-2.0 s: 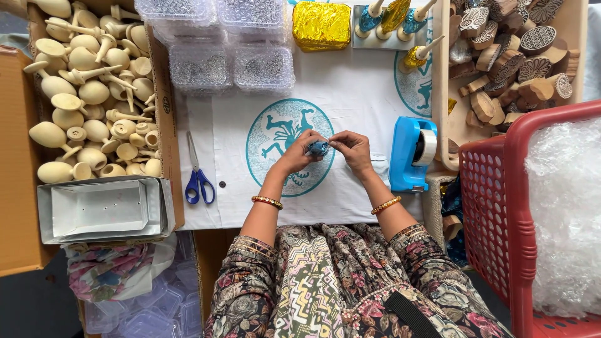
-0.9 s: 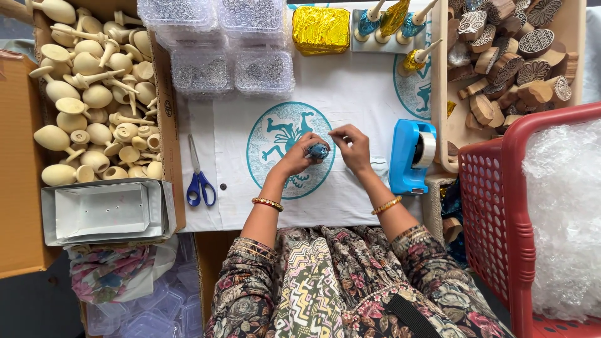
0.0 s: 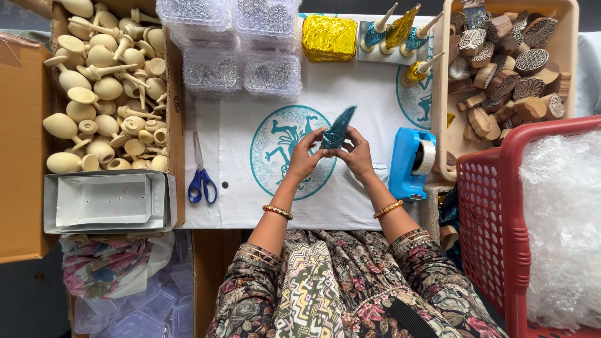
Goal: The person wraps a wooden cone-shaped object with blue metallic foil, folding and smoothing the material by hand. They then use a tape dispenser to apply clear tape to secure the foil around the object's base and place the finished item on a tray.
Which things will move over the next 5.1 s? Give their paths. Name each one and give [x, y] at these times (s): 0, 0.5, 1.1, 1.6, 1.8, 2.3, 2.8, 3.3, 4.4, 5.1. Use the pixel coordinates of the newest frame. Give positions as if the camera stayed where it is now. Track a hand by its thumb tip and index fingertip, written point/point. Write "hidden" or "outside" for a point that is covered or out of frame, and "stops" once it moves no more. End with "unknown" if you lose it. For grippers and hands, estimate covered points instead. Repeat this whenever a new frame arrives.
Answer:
blue foil-wrapped wooden cone: [337, 131] [335, 146] [331, 148] [388, 81] [391, 74] [393, 76] [393, 77] [391, 77] [391, 80] [353, 97]
left hand: [329, 152]/[327, 127] [323, 160]/[327, 135] [326, 161]/[328, 137] [310, 169]/[297, 140] [311, 170]/[300, 141] [311, 172]/[300, 143] [312, 171]/[301, 143] [313, 171]/[302, 143] [315, 170]/[303, 141] [324, 143]/[314, 122]
right hand: [328, 152]/[336, 127] [326, 154]/[338, 135] [326, 156]/[334, 137] [372, 93]/[389, 79] [380, 83]/[397, 71] [376, 95]/[411, 79] [374, 91]/[403, 76] [376, 87]/[396, 79] [379, 88]/[390, 84] [353, 121]/[363, 118]

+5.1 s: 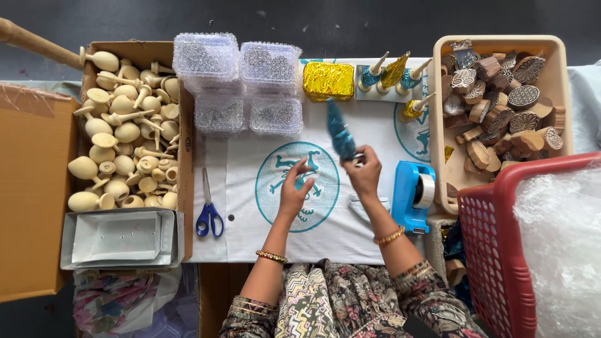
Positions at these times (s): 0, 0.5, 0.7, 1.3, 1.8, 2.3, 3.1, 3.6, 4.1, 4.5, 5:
blue foil-wrapped wooden cone: [342, 136] [307, 154] [306, 157] [304, 162] [303, 160] [296, 166] [294, 166] [303, 163] [315, 156] [332, 157] [325, 167]
left hand: [315, 181]/[306, 159] [308, 174]/[309, 155] [302, 177]/[311, 156] [313, 186]/[309, 159] [319, 187]/[309, 160] [314, 189]/[307, 172] [310, 187]/[300, 168] [319, 184]/[306, 166] [311, 179]/[308, 168] [317, 174]/[321, 170] [316, 175]/[318, 174]
right hand: [343, 158]/[353, 156] [335, 183]/[332, 171] [327, 188]/[327, 176] [326, 184]/[325, 180] [334, 175]/[331, 178] [325, 169]/[323, 171] [336, 183]/[333, 181] [317, 184]/[317, 172] [321, 182]/[324, 171] [330, 175]/[332, 167] [327, 179]/[331, 168]

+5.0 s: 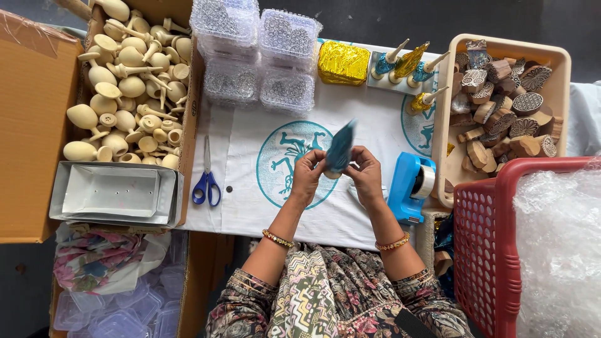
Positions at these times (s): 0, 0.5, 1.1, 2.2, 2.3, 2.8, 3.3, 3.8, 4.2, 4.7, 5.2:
blue foil-wrapped wooden cone: [339, 151] [333, 151] [349, 137] [350, 135] [356, 138] [360, 140] [323, 132] [324, 135] [324, 133] [332, 134] [332, 134]
left hand: [329, 158]/[331, 158] [331, 161]/[329, 159] [336, 162]/[340, 156] [343, 163]/[339, 150] [343, 163]/[340, 150] [344, 164]/[346, 152] [321, 161]/[319, 150] [322, 162]/[320, 152] [324, 162]/[324, 155] stops
right hand: [340, 163]/[345, 154] [339, 164]/[343, 157] [345, 164]/[349, 154] [351, 157]/[355, 149] [350, 158]/[354, 150] [348, 157]/[350, 151] [345, 166]/[346, 157] [346, 163]/[345, 165] [343, 161]/[344, 160] [340, 161]/[341, 156] [339, 160]/[338, 156]

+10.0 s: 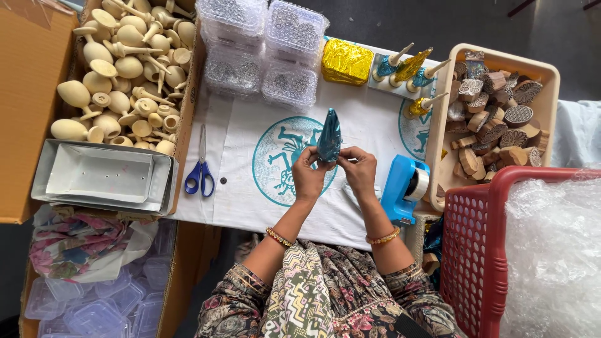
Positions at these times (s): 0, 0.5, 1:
blue foil-wrapped wooden cone: [330, 138] [326, 131] [368, 139]
left hand: [334, 161]/[327, 152] [321, 159]/[323, 146] [348, 172]/[341, 142]
right hand: [335, 155]/[337, 154] [323, 162]/[328, 150] [350, 147]/[359, 140]

